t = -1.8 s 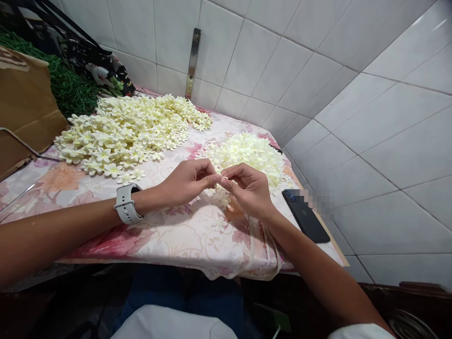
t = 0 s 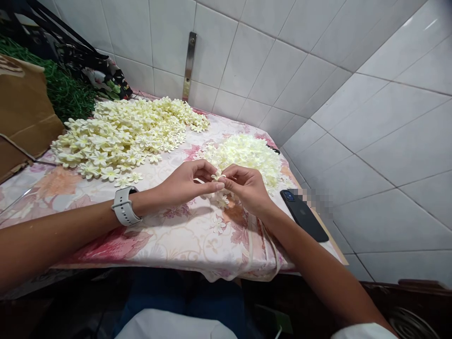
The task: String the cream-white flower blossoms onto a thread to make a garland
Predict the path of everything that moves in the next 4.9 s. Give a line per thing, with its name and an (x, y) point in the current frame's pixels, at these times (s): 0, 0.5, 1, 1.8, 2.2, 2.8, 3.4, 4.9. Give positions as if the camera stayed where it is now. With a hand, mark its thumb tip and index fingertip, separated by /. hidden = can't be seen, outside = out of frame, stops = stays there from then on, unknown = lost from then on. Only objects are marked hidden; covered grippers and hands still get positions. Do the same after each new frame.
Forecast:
small stack of cream-white blossoms: (218, 177) (210, 170) (214, 176) (209, 169) (215, 175) (217, 176) (214, 172) (213, 171)
left hand: (226, 190)/(216, 180) (221, 175)/(208, 175) (226, 181)/(214, 180) (221, 173)/(210, 173) (226, 181)/(215, 182) (224, 181)/(214, 180) (223, 180)/(214, 178) (224, 176)/(213, 175)
right hand: (218, 183)/(222, 184) (227, 170)/(230, 172) (216, 181)/(216, 179) (228, 168)/(233, 174) (220, 180)/(217, 169) (220, 184)/(236, 186) (228, 169)/(228, 160) (229, 167)/(228, 164)

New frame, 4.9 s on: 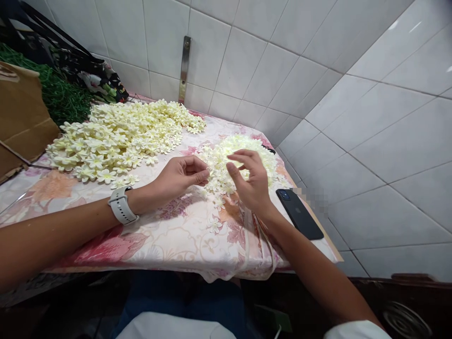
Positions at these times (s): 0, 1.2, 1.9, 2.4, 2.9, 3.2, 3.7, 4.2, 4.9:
small stack of cream-white blossoms: (208, 171) (208, 173) (214, 179) (206, 167) (215, 177) (214, 179) (209, 171) (213, 175) (213, 174)
left hand: (218, 176)/(208, 175) (217, 177)/(206, 177) (221, 184)/(213, 182) (215, 174)/(205, 173) (220, 184)/(213, 181) (220, 185)/(214, 182) (217, 175)/(209, 174) stops
right hand: (224, 168)/(223, 165) (226, 163)/(228, 171) (214, 183)/(222, 185) (228, 163)/(228, 167) (215, 180)/(220, 185) (214, 183)/(224, 184) (222, 170)/(233, 176) (214, 176)/(216, 182) (213, 179)/(214, 180)

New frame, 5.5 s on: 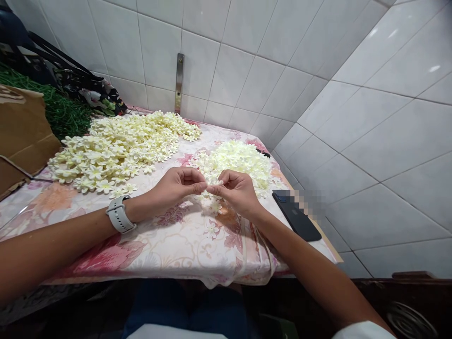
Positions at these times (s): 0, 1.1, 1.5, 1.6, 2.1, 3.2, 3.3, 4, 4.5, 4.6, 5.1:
small stack of cream-white blossoms: hidden hidden (157, 158) (153, 159) (173, 154) (204, 179) (203, 181) (209, 182) (207, 188) (207, 187) (205, 179)
left hand: (214, 186)/(205, 187) (193, 158)/(187, 161) (162, 169)/(164, 165) (158, 172)/(161, 167) (183, 163)/(176, 162) (213, 185)/(203, 192) (213, 187)/(200, 195) (215, 187)/(200, 191) (197, 188)/(199, 193) (194, 193)/(198, 197) (210, 182)/(207, 184)
right hand: (206, 189)/(224, 190) (213, 178)/(222, 179) (198, 204)/(189, 188) (207, 188)/(201, 176) (207, 183)/(206, 173) (207, 185)/(204, 175) (206, 184)/(203, 177) (216, 184)/(210, 184) (206, 193)/(210, 192) (215, 197)/(211, 196) (207, 182)/(209, 182)

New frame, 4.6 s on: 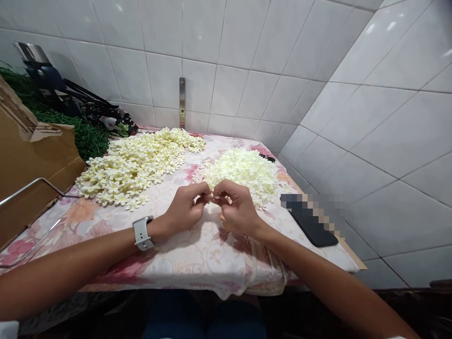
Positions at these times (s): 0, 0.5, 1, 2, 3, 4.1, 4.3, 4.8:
small stack of cream-white blossoms: (212, 195) (210, 187) (211, 192) (215, 186) (208, 183) (214, 187) (208, 182) (211, 183)
left hand: (200, 201)/(204, 204) (214, 190)/(212, 192) (216, 193)/(211, 189) (220, 193)/(215, 187) (215, 184)/(207, 185) (217, 186)/(207, 198) (213, 182)/(205, 192) (216, 187)/(210, 183)
right hand: (221, 203)/(217, 202) (212, 190)/(214, 189) (212, 193)/(222, 197) (215, 186)/(216, 196) (229, 175)/(229, 178) (215, 187)/(213, 184) (218, 184)/(220, 179) (220, 184)/(224, 178)

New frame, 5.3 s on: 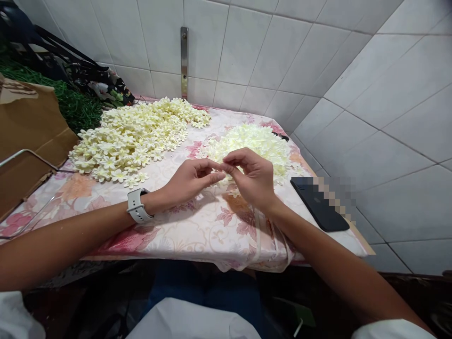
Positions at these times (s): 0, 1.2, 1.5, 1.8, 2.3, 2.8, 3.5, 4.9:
left hand: (226, 174)/(225, 174) (222, 167)/(216, 170) (227, 173)/(220, 171) (229, 174)/(216, 173) (228, 181)/(223, 180) (222, 167)/(215, 172) (226, 172)/(221, 174) (225, 170)/(216, 171)
right hand: (222, 164)/(225, 163) (214, 176)/(221, 168) (218, 173)/(228, 174) (219, 167)/(222, 171) (220, 169)/(229, 171) (222, 161)/(223, 168) (217, 174)/(226, 175) (231, 153)/(230, 154)

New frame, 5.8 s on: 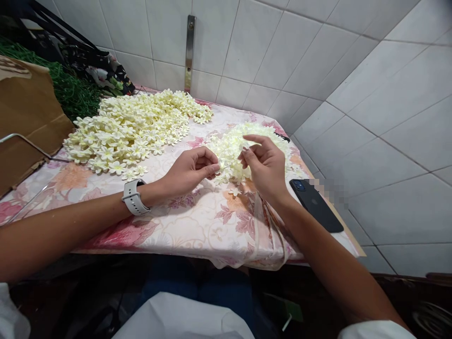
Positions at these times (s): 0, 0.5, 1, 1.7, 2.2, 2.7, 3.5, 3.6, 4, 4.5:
left hand: (228, 168)/(217, 168) (231, 167)/(220, 167) (233, 171)/(217, 171) (229, 174)/(218, 177) (231, 169)/(219, 173) stops
right hand: (239, 149)/(241, 142) (218, 171)/(225, 171) (222, 168)/(223, 173) (225, 165)/(223, 171) (221, 167)/(225, 166) (228, 159)/(226, 168) (224, 162)/(227, 174) (230, 156)/(227, 163) (221, 164)/(224, 167) (229, 157)/(226, 169)

